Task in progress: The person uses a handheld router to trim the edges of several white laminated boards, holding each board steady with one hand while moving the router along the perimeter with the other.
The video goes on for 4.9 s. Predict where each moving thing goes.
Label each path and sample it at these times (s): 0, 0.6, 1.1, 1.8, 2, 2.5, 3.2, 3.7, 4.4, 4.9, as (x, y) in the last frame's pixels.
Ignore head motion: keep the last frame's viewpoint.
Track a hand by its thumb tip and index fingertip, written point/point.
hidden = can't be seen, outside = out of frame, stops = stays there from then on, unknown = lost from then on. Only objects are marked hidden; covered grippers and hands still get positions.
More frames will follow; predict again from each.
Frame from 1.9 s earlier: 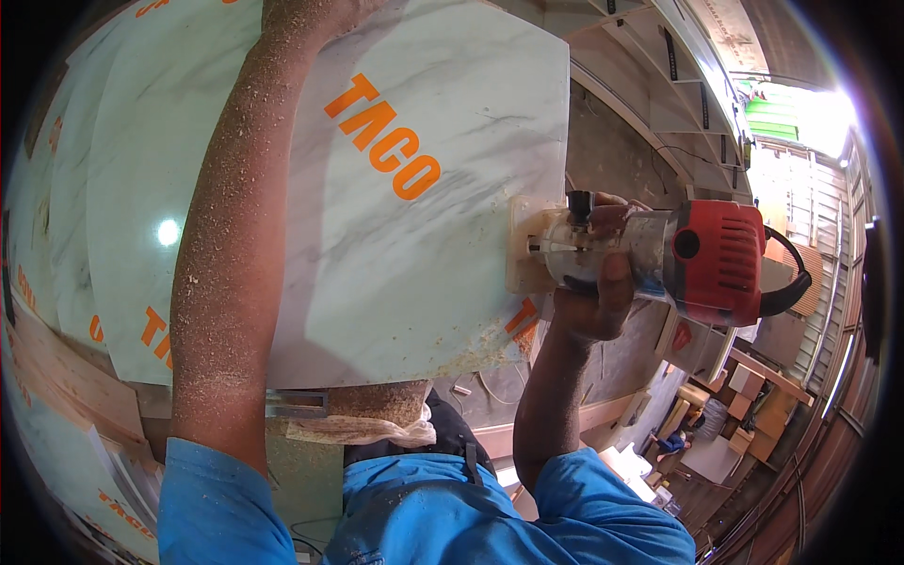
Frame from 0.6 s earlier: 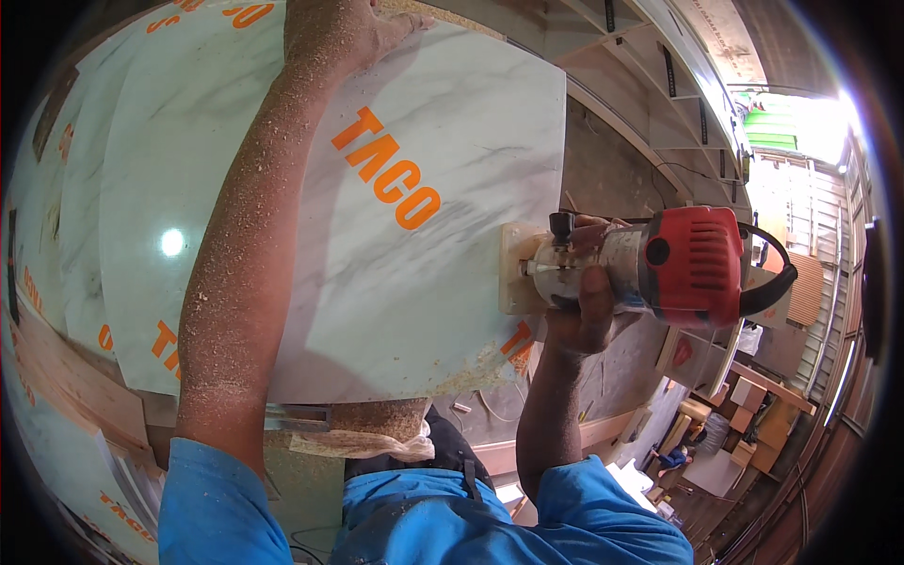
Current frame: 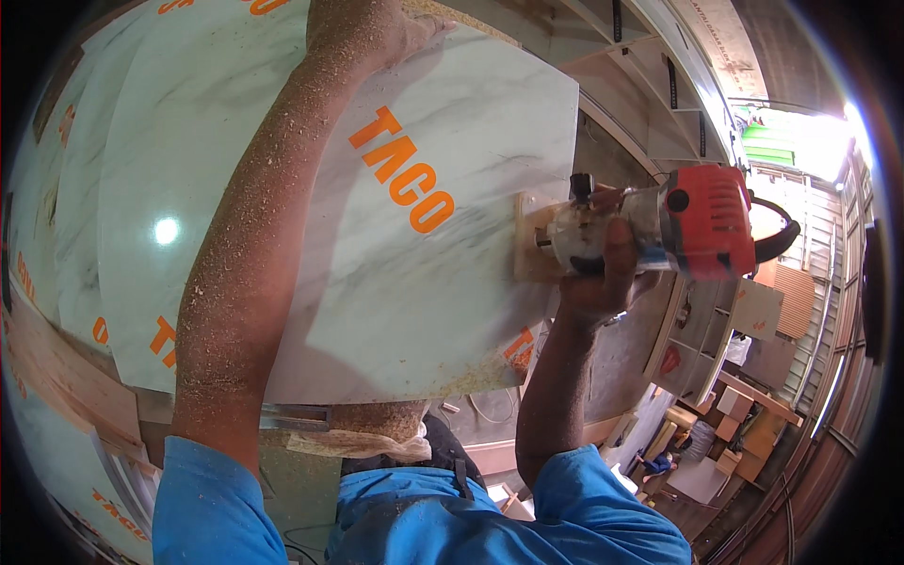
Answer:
red and silver handheld trim router: (653, 229) (658, 165) (657, 156) (657, 151) (658, 164) (651, 244) (651, 216) (654, 157) (643, 279) (639, 287)
left hand: (435, 24)/(386, 5) (441, 24)/(388, 4) (435, 23)/(385, 8) (436, 20)/(387, 8) (437, 14)/(383, 1) (434, 13)/(378, 1) (431, 13)/(383, 3) (427, 8)/outside (437, 5)/(375, 0) (435, 9)/(376, 3)
right hand: (616, 226)/(626, 192) (628, 155)/(629, 139) (624, 143)/(636, 129) (629, 138)/(629, 126) (624, 151)/(627, 138) (612, 244)/(616, 207) (620, 214)/(636, 174) (625, 147)/(630, 130) (597, 276)/(618, 235) (586, 287)/(608, 244)

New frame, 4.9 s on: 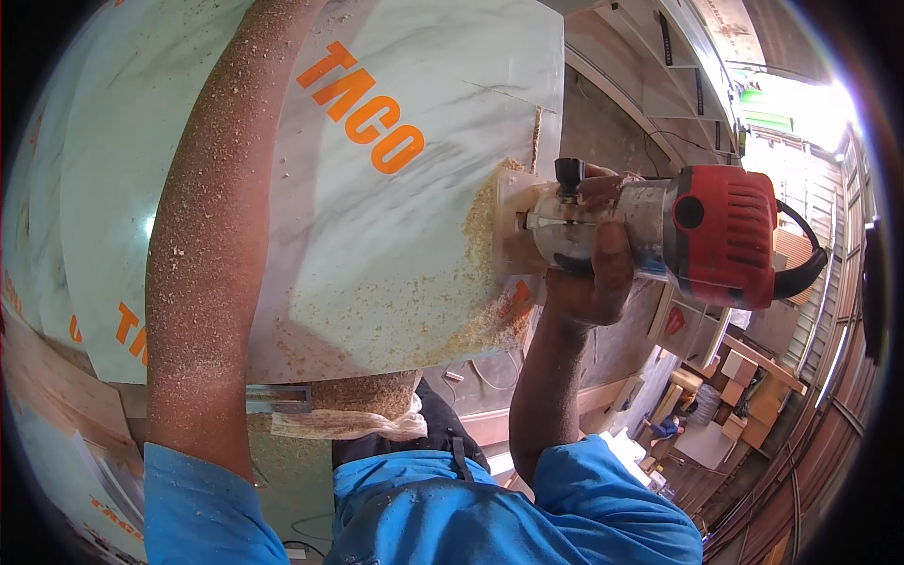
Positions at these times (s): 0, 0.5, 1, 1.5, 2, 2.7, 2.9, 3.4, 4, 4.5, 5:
red and silver handheld trim router: (653, 229) (637, 257) (646, 241) (659, 147) (656, 111) (660, 99) (659, 97) (659, 99) (665, 138) (658, 232) (649, 253)
right hand: (590, 228)/(612, 180) (582, 265)/(613, 183) (599, 244)/(630, 178) (610, 137)/(619, 103) (618, 96)/(615, 74) (603, 79)/(622, 64) (597, 71)/(623, 64) (604, 75)/(613, 65) (610, 113)/(616, 96) (598, 224)/(608, 179) (584, 245)/(620, 191)

